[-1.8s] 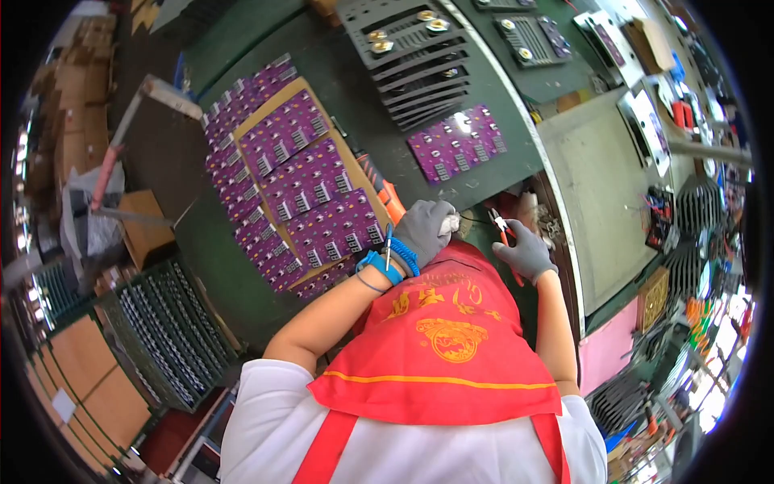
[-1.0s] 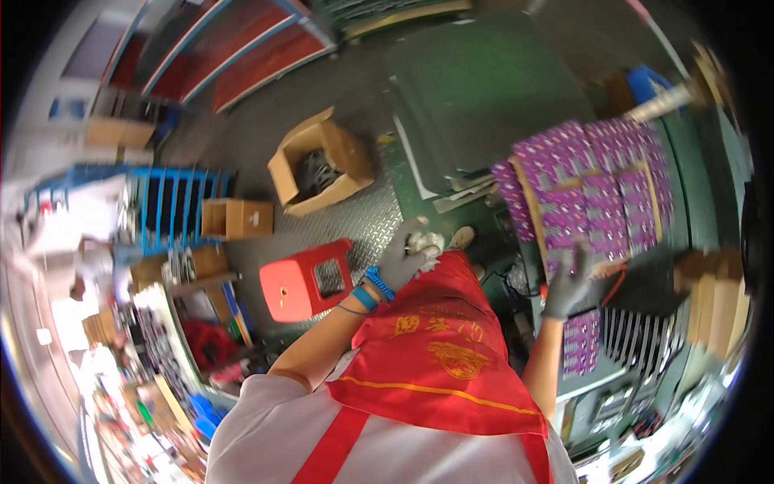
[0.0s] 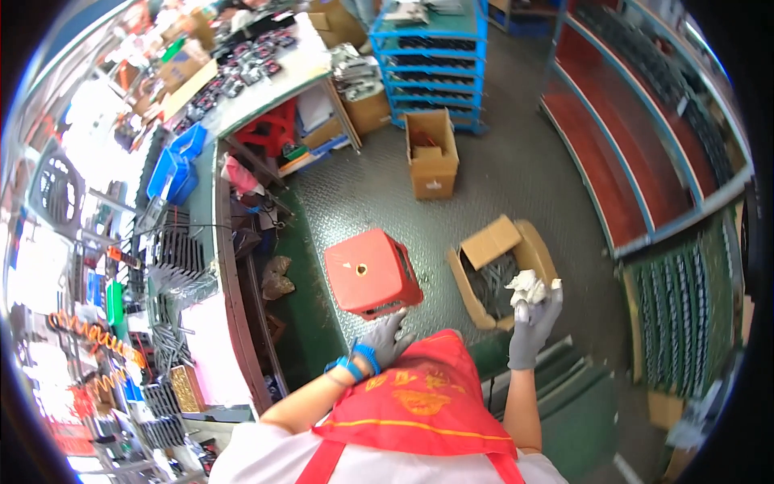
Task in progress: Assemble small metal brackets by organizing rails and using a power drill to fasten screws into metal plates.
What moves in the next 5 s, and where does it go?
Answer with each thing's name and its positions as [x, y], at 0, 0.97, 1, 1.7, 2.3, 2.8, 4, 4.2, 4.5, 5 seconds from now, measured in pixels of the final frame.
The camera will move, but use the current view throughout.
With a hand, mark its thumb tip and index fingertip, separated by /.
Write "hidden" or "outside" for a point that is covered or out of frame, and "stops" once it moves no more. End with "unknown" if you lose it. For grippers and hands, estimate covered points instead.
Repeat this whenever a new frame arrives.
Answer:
red plastic stool: [371, 273] [371, 273] [371, 273] [356, 296] [340, 270] hidden hidden hidden hidden hidden
beige pallet board with wired parts: [260, 471] [260, 471] [260, 471] [260, 471] [260, 471] [260, 471] outside outside outside outside
left hand: [413, 337]/[402, 310] [356, 293]/[327, 292] [358, 294]/[329, 294] [320, 395]/[308, 400] [330, 432]/[331, 438] [252, 386]/[253, 393] [369, 444]/[383, 448] [369, 452]/[382, 454] [374, 467]/[387, 469] [382, 474]/[398, 474]
right hand: [523, 302]/[556, 280] [410, 77]/[419, 63] [397, 79]/[402, 67] [304, 350]/[301, 349] [276, 367]/[280, 364] [253, 314]/[260, 310] [279, 443]/[269, 450] [284, 451]/[274, 458] unknown

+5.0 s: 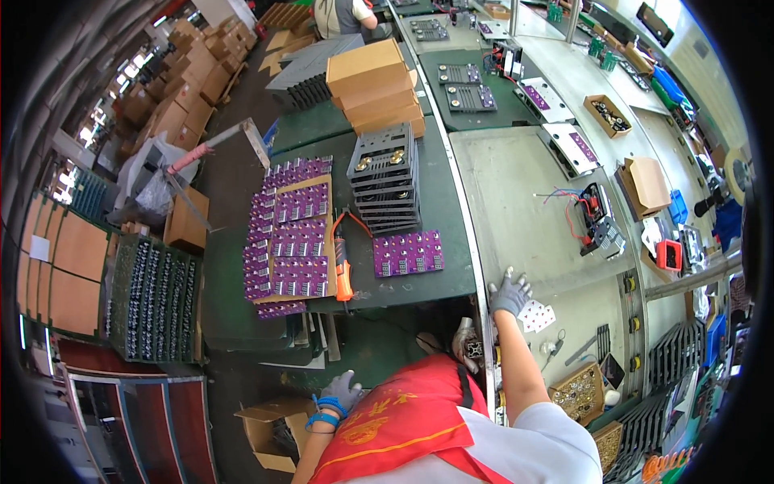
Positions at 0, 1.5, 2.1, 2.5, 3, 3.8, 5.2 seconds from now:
large dark green pallet board: [242, 309] [242, 309] [243, 287] [248, 285] [228, 301] [338, 282] [575, 333]
beige pallet board with wired parts: [532, 212] [524, 172] stops
left hand: [359, 386]/[350, 372] [300, 447]/[294, 440] [258, 412]/[257, 407] [196, 311]/[194, 308] [202, 332]/[214, 336] [164, 244]/[181, 233] [515, 237]/[505, 226]
right hand: [491, 285]/[512, 267] [312, 347]/[311, 340] [307, 321]/[319, 326] [262, 336]/[280, 344] [181, 333]/[200, 334] [342, 449]/[365, 441] [512, 426]/[513, 435]

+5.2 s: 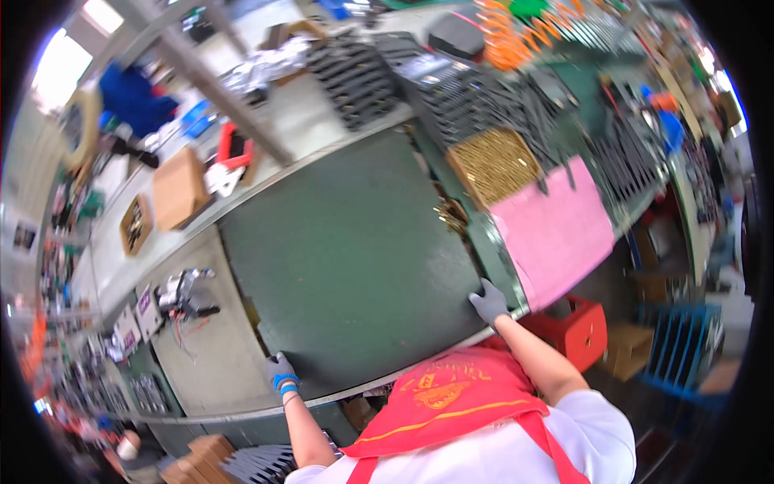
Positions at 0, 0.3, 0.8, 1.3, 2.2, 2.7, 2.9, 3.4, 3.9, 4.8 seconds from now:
red plastic stool: [571, 333] [571, 333] [573, 330] [548, 346] [546, 323] hidden hidden hidden hidden hidden
large dark green pallet board: [351, 260] [367, 260] [402, 248] stops
left hand: [277, 351]/[271, 358] [328, 300]/[305, 294] [568, 257]/[568, 236] [569, 267]/[573, 241] [581, 266]/[581, 244] [597, 290]/[595, 287] [611, 304]/[611, 301] [638, 309]/[644, 308] [629, 301]/[632, 296] [541, 372]/[538, 373]
right hand: [471, 294]/[482, 279] [513, 309]/[511, 301] [587, 293]/[587, 296] [578, 316]/[577, 318] [538, 262]/[537, 262] [616, 280]/[607, 276] [600, 310]/[590, 312] [594, 301]/[581, 303] [592, 299]/[585, 300] [606, 258]/[596, 253]

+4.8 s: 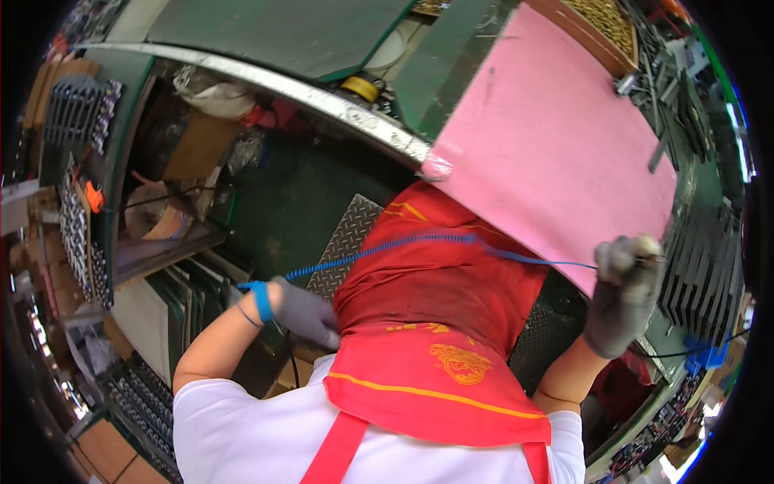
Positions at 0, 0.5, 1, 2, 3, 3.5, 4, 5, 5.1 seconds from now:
gray metal rail: hidden hidden hidden hidden hidden hidden [580, 144] [581, 169] [574, 175]
left hand: [330, 326]/[328, 325] [349, 297]/[338, 305] [368, 122]/[379, 109] [286, 169]/[296, 163] [528, 224]/[540, 215] [526, 165]/[533, 125] [535, 172]/[556, 105] [591, 144]/[577, 141] [588, 147]/[572, 142]
right hand: [638, 274]/[633, 241] [478, 259]/[465, 233] [408, 192]/[394, 193] [557, 220]/[527, 192] [644, 101]/[663, 106] [630, 168]/[638, 131] [641, 226]/[657, 208] [629, 205]/[644, 186] [620, 207]/[639, 183]

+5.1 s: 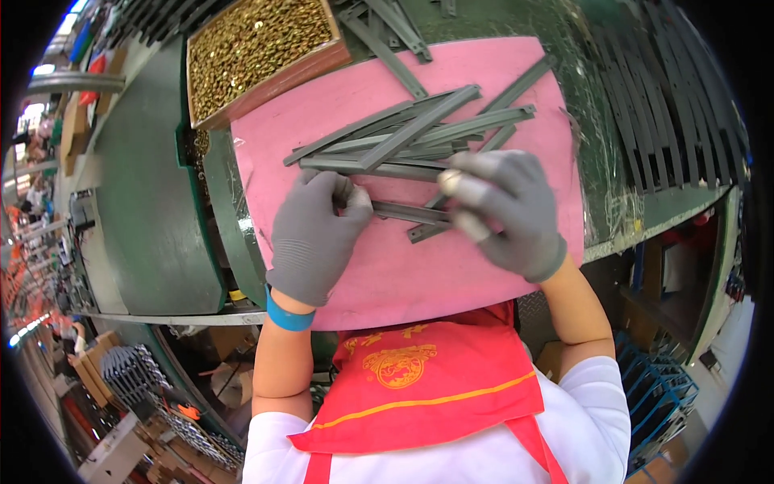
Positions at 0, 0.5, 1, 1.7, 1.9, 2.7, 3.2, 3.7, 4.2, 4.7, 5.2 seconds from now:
gray metal rail: [399, 212] [394, 253] hidden hidden hidden [403, 277] [389, 260] [395, 267] [395, 269] [396, 264] [390, 269]
gray metal rail: [441, 225] [441, 225] [441, 225] [441, 225] [441, 225] [460, 215] [393, 246] [426, 253] [448, 250] [466, 251] [462, 249]
gray metal rail: [478, 157] [478, 157] [478, 157] [478, 157] [478, 157] [478, 157] [478, 157] [431, 172] [445, 213] [440, 224] [433, 226]
gray metal rail: [420, 126] [420, 126] [420, 126] [420, 126] [420, 126] [420, 126] [420, 126] [438, 139] [442, 125] stops
left hand: [372, 194]/[362, 200] [393, 182]/[392, 195] [448, 210]/[440, 229] [437, 235]/[432, 211] [400, 236]/[392, 208] [366, 285]/[368, 265] [345, 285]/[345, 266] [372, 263]/[365, 240] [372, 288]/[365, 261] [379, 236]/[390, 207] [365, 286]/[351, 260]
right hand: [456, 208]/[444, 177] [423, 240]/[423, 206] [506, 314]/[520, 301] [585, 417]/[578, 433] [513, 330]/[512, 332] [495, 215]/[491, 175] [454, 236]/[433, 214] [473, 175]/[456, 153] [486, 242]/[473, 221] [517, 252]/[508, 237] [502, 243]/[494, 219]

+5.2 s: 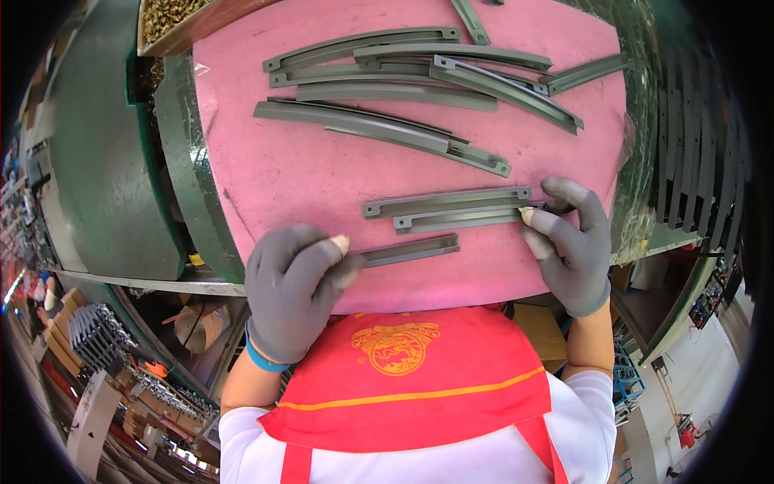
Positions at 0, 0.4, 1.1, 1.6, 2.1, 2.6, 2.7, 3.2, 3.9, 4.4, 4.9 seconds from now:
gray metal rail: [393, 253] [365, 253] [342, 253] stops
gray metal rail: [462, 219] [517, 230] stops
gray metal rail: [447, 201] [442, 202] [511, 205] stops
gray metal rail: [587, 73] [587, 73] [587, 73] [587, 73] [587, 73] [587, 73] [587, 73] [587, 73] [587, 73] [583, 122] [537, 160]
gray metal rail: [429, 146] [429, 146] [429, 147] [424, 167] [358, 211] [344, 214] [344, 214] [343, 214] [357, 220] stops
gray metal rail: [351, 122] [351, 122] [387, 137] [382, 155] [301, 138] [333, 140] [332, 159] [317, 189] [527, 195] [534, 197] [534, 197]
gray metal rail: [366, 114] [366, 114] [395, 125] [383, 147] [339, 125] [328, 117] [330, 143] [315, 167] [358, 171] stops
gray metal rail: hidden hidden hidden hidden [297, 150] [303, 164] [305, 166] [310, 177] [331, 204] stops
gray metal rail: [357, 74] [357, 74] [357, 74] [357, 74] [357, 74] [357, 74] [357, 74] [357, 74] [357, 74] [382, 86] [379, 128]
left hand: [359, 268]/[346, 238] [326, 273]/[322, 248] [287, 174]/[284, 142] [282, 183]/[293, 152] [181, 228]/[157, 208] [292, 176]/[286, 132] [289, 185]/[289, 141] [278, 231]/[277, 209] [270, 231]/[269, 208] [337, 119]/[346, 90] [318, 151]/[321, 124]
right hand: [522, 237]/[524, 213] [510, 223]/[502, 207] [516, 166]/[506, 143] [515, 172]/[484, 135] [475, 193]/[441, 166] [412, 150]/[395, 118] [408, 168]/[388, 140] [422, 188]/[395, 167] [580, 192]/[575, 173] [611, 124]/[603, 106] [573, 155]/[562, 142]

